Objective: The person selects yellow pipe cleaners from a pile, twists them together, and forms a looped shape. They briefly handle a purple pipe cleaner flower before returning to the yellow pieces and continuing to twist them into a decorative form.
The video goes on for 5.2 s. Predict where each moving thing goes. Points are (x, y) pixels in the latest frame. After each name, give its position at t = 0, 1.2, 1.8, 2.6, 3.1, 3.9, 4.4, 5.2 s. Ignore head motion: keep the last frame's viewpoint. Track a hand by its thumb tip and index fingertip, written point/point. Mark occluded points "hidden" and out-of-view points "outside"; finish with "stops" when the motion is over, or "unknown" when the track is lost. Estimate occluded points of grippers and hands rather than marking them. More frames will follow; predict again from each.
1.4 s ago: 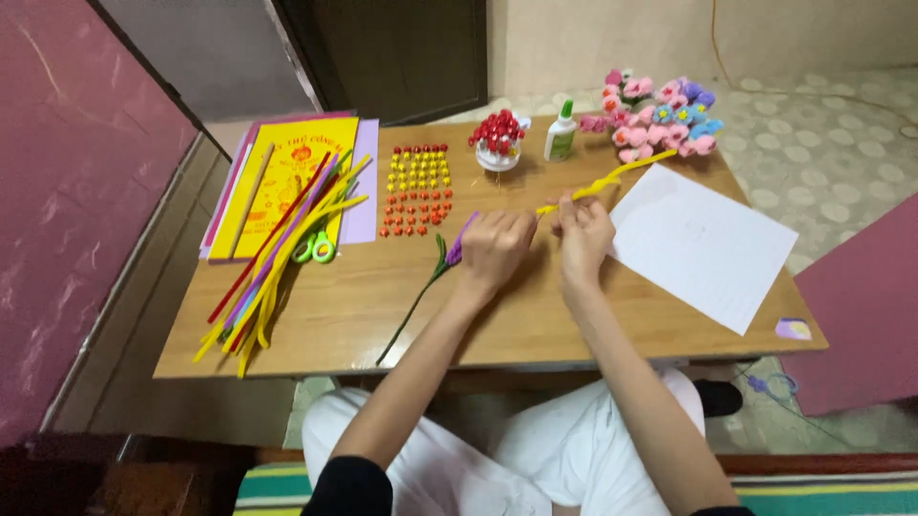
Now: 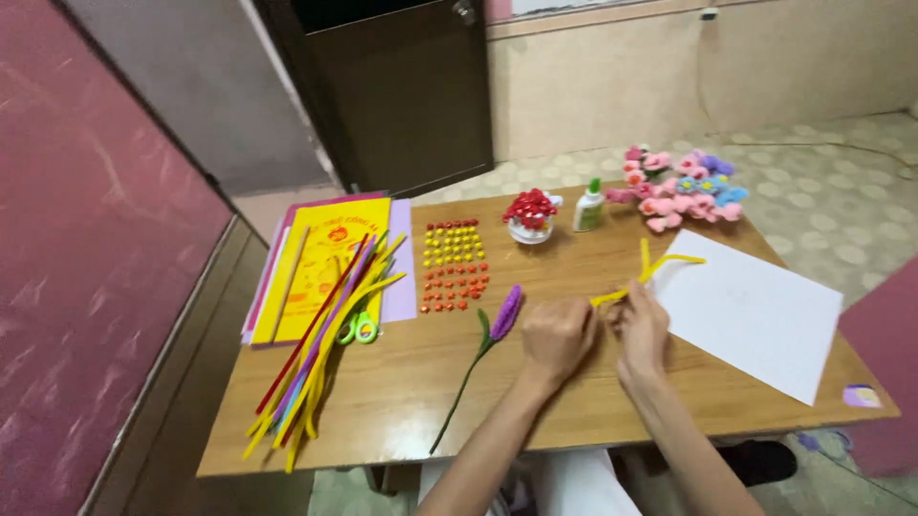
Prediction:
twisted yellow pipe cleaners: (641, 278) (574, 278) (537, 221) (567, 145) (534, 173) (543, 146) (551, 162) (551, 157)
left hand: (591, 309)/(583, 316) (525, 303)/(525, 298) (471, 257)/(463, 249) (471, 189)/(496, 197) (488, 226)/(490, 225) (483, 203)/(495, 215) (500, 223)/(489, 220) (494, 239)/(493, 245)
right hand: (633, 283)/(624, 287) (533, 303)/(540, 293) (481, 252)/(493, 240) (512, 173)/(517, 172) (490, 195)/(494, 189) (510, 176)/(511, 188) (500, 187)/(511, 192) (502, 206)/(504, 206)

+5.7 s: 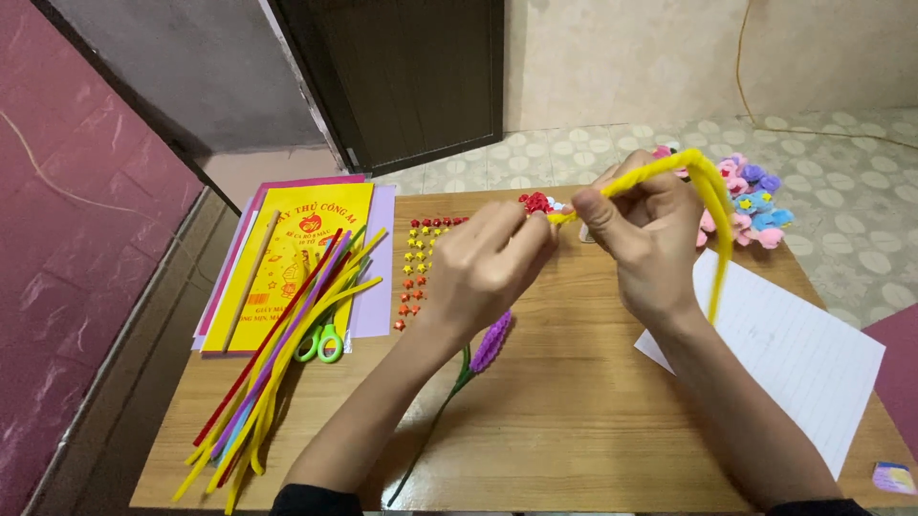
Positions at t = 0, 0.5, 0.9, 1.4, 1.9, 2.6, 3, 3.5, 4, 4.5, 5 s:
twisted yellow pipe cleaners: (690, 156) (699, 146) (697, 165) (705, 122) (681, 114) (708, 95) (716, 94) (742, 88) (729, 87) (732, 97) (692, 113)
left hand: (544, 222)/(531, 241) (557, 249)/(565, 262) (576, 287)/(565, 270) (565, 228)/(576, 219) (580, 273)/(581, 270) (571, 226)/(600, 261) (593, 282)/(586, 281) (581, 243)/(588, 262) (559, 253)/(583, 271) (554, 245)/(543, 257) (548, 234)/(532, 238)
right hand: (579, 187)/(598, 204) (589, 197)/(592, 203) (573, 211)/(591, 210) (602, 154)/(610, 171) (599, 177)/(603, 187) (632, 161)/(625, 175) (639, 168)/(627, 179) (647, 155)/(640, 165) (665, 159)/(644, 170) (634, 156)/(633, 170) (683, 109)/(662, 108)

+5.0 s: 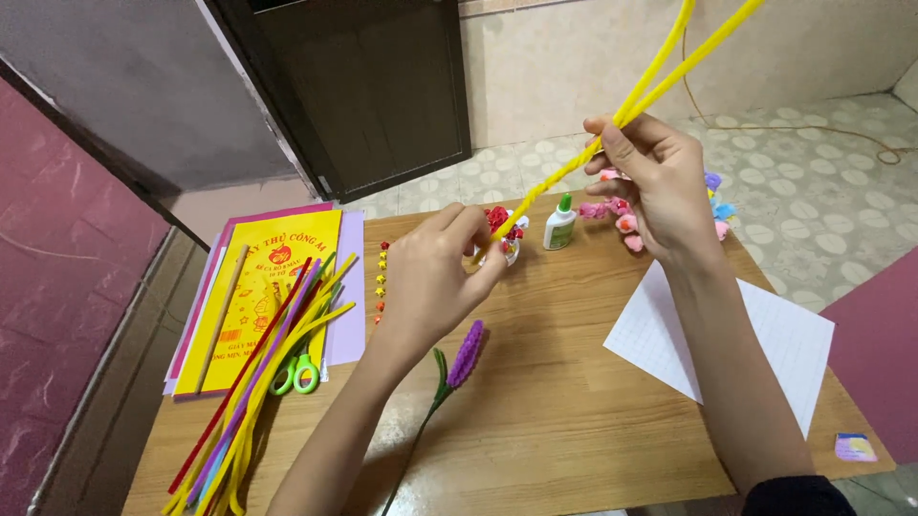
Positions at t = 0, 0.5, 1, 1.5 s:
twisted yellow pipe cleaners: (614, 126) (624, 128) (643, 121) (637, 121)
left hand: (497, 247)/(482, 252) (498, 225)/(497, 227) (542, 256)/(533, 264) (500, 227)/(493, 234)
right hand: (607, 123)/(592, 123) (630, 125)/(615, 117) (647, 119)/(643, 112) (640, 118)/(621, 121)

